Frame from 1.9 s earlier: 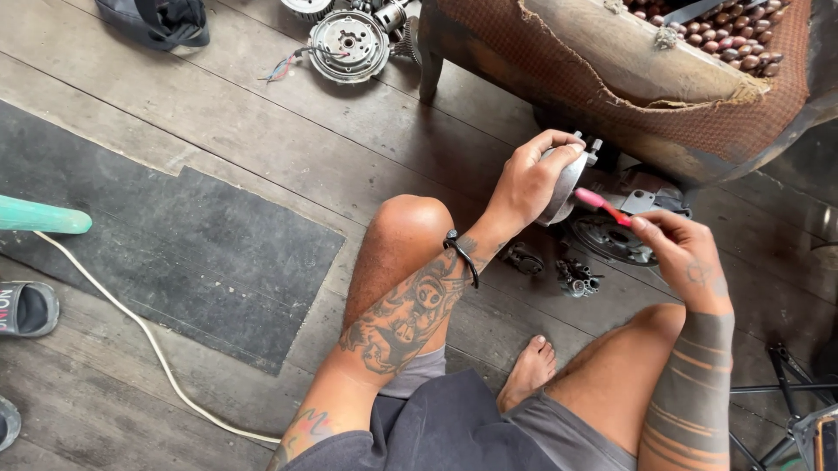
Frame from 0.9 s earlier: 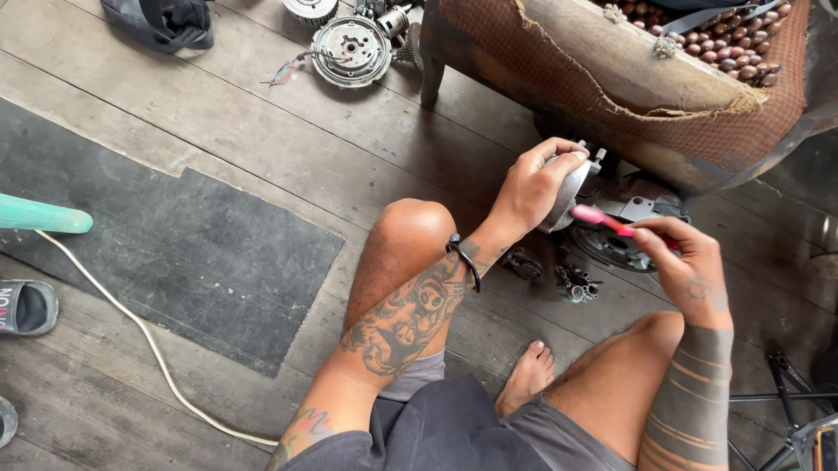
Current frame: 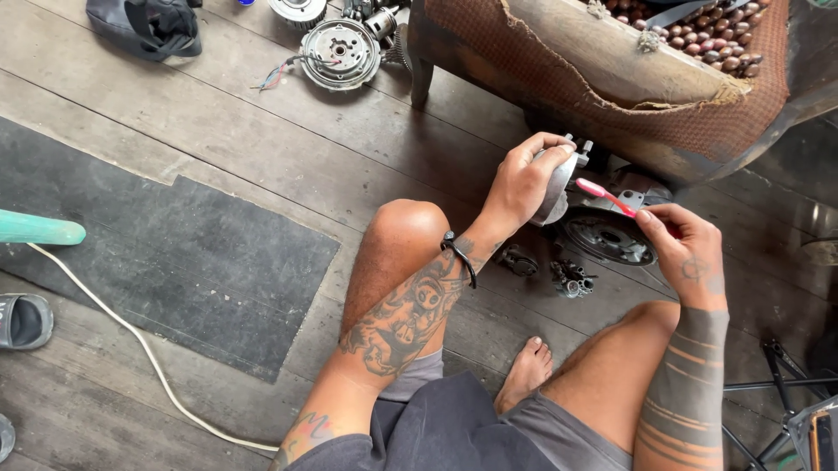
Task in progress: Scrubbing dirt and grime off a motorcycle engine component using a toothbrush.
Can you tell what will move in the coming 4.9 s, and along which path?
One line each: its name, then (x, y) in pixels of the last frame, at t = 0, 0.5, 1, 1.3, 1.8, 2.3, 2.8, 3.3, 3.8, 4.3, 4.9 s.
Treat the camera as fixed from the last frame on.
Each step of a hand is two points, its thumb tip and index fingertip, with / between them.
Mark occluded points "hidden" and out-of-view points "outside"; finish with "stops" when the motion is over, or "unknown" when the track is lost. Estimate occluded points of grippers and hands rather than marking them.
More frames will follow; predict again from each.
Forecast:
pink and red toothbrush: (621, 205) (607, 220) (616, 211) (608, 216) (622, 208) (604, 226) (622, 206) (618, 209) (612, 210) (624, 205) (621, 205)
right hand: (642, 216)/(641, 215) (628, 226)/(623, 224) (637, 221)/(632, 218) (629, 224)/(623, 226) (645, 219)/(642, 214) (621, 231)/(618, 228) (643, 216)/(643, 213) (638, 219)/(635, 212) (631, 219)/(628, 215) (644, 217)/(644, 215) (641, 217)/(639, 214)

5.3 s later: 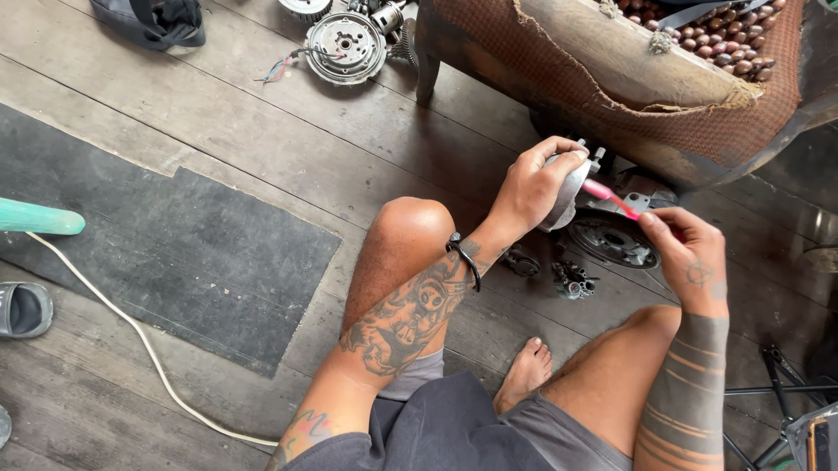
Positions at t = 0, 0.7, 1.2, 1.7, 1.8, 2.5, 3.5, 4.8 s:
pink and red toothbrush: (627, 209) (627, 206) (625, 214) (619, 218) (629, 209) (626, 214) (626, 209) (617, 224)
right hand: (646, 220)/(643, 219) (647, 217)/(645, 217) (645, 225)/(641, 220) (636, 226)/(632, 224) (649, 222)/(648, 220) (647, 222)/(649, 220) (646, 221)/(641, 221) (633, 230)/(631, 233)

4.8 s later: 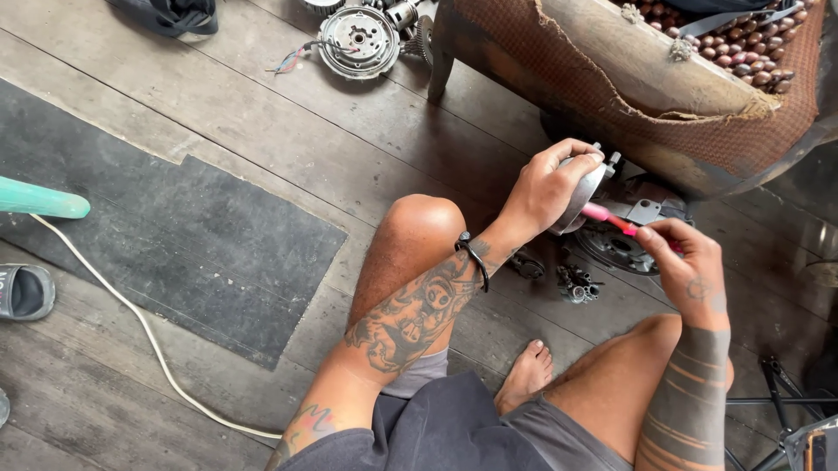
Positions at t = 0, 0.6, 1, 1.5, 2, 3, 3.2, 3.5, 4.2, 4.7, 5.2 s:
pink and red toothbrush: (626, 228) (635, 220) (624, 228) (637, 215) (628, 222) (638, 220) (621, 223) (629, 218) (590, 131) (507, 48) (527, 71)
grey metal engine cover with spring: (581, 194) (581, 192) (580, 192) (578, 193) (578, 190) (579, 190) (578, 191) (580, 191) (583, 181) (515, 124) (528, 133)
left hand: (590, 161)/(598, 164) (589, 158)/(597, 163) (590, 159)/(598, 162) (589, 159)/(595, 164) (589, 158)/(596, 162) (587, 157)/(595, 162) (585, 158)/(594, 161) (589, 159)/(597, 162) (590, 177)/(609, 125) (498, 90)/(512, 25) (528, 98)/(541, 43)
right hand: (642, 234)/(639, 237) (654, 229)/(650, 231) (644, 235)/(642, 234) (656, 225)/(658, 228) (649, 232)/(646, 229) (653, 228)/(655, 226) (641, 230)/(642, 227) (651, 227)/(652, 228) (677, 197)/(688, 171) unknown

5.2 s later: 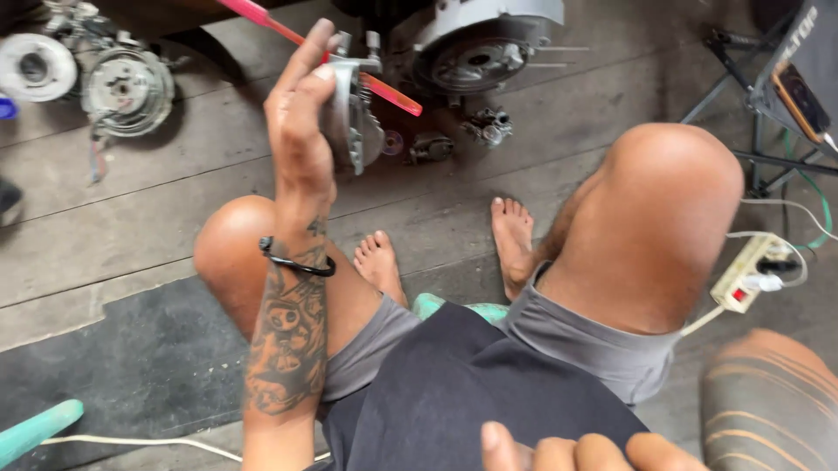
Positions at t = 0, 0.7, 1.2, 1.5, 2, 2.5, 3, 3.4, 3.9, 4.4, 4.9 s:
pink and red toothbrush: (321, 56) (495, 87) (638, 64) (632, 162) (588, 191) (552, 193) (584, 181) (587, 181) (577, 177) (593, 163) (604, 158)
grey metal engine cover with spring: (351, 111) (480, 142) (507, 171) (498, 161) (512, 174) (502, 165) (493, 179) (495, 183) (510, 190) (509, 181) (498, 188)
left hand: (325, 81)/(331, 27) (474, 90)/(510, 65) (504, 111)/(543, 108) (490, 118)/(517, 107) (531, 137)/(543, 113) (512, 120)/(531, 103) (507, 123)/(522, 127) (507, 132)/(520, 142) (525, 137)/(529, 160) (521, 127)/(529, 168) (516, 137)/(524, 171)

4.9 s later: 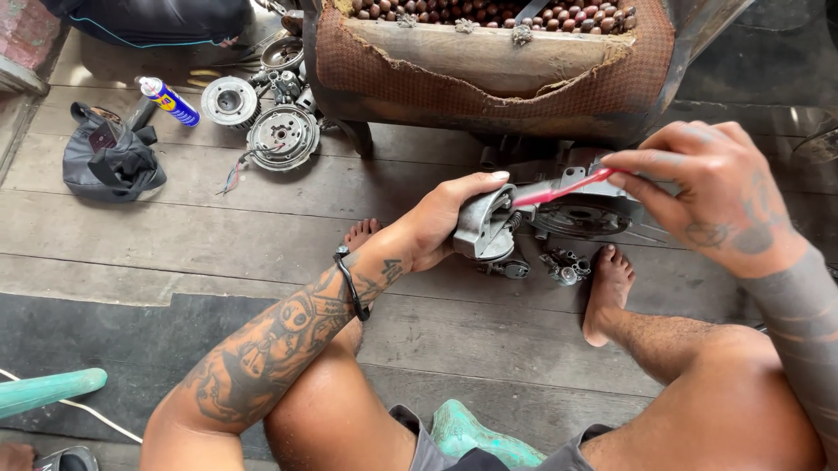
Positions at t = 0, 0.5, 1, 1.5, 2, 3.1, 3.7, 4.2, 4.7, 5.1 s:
pink and red toothbrush: (584, 182) (582, 192) (595, 166) (571, 188) (554, 233) (576, 219) (591, 194) (571, 222) (580, 215) (566, 230)
right hand: (621, 180)/(611, 163) (616, 186)/(603, 169) (618, 177)/(610, 160) (597, 195)/(585, 177) (587, 226)/(568, 205) (609, 224)/(595, 208) (618, 204)/(606, 185) (603, 225)/(589, 210) (612, 219)/(598, 202) (601, 229)/(586, 212)

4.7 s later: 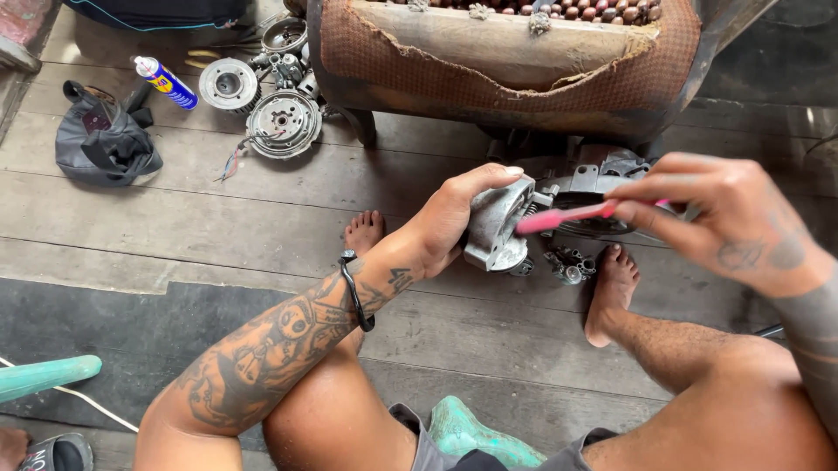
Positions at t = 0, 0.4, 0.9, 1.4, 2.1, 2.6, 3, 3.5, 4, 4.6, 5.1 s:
pink and red toothbrush: (593, 211) (578, 225) (586, 208) (583, 212) (594, 198) (563, 216) (552, 226) (546, 225) (590, 237) (571, 251) (599, 217)
grey metal engine cover with spring: (500, 225) (499, 221) (499, 215) (498, 209) (495, 211) (489, 210) (486, 205) (493, 204) (466, 181) (491, 200) (508, 231)
left hand: (506, 170)/(528, 189) (502, 170)/(528, 187) (499, 162)/(520, 182) (498, 165)/(517, 159) (498, 162)/(517, 164) (496, 171)/(511, 167) (490, 161)/(506, 157) (490, 159)/(508, 155) (447, 141)/(484, 123) (479, 162)/(513, 148) (515, 182)/(536, 186)
right hand: (626, 215)/(613, 197) (615, 225)/(599, 207) (614, 216)/(603, 199) (612, 225)/(601, 210) (623, 214)/(611, 198) (593, 238)/(585, 214) (586, 254)/(575, 235) (577, 252)/(568, 256) (621, 263)/(599, 249) (608, 267)/(593, 243) (629, 213)/(619, 196)

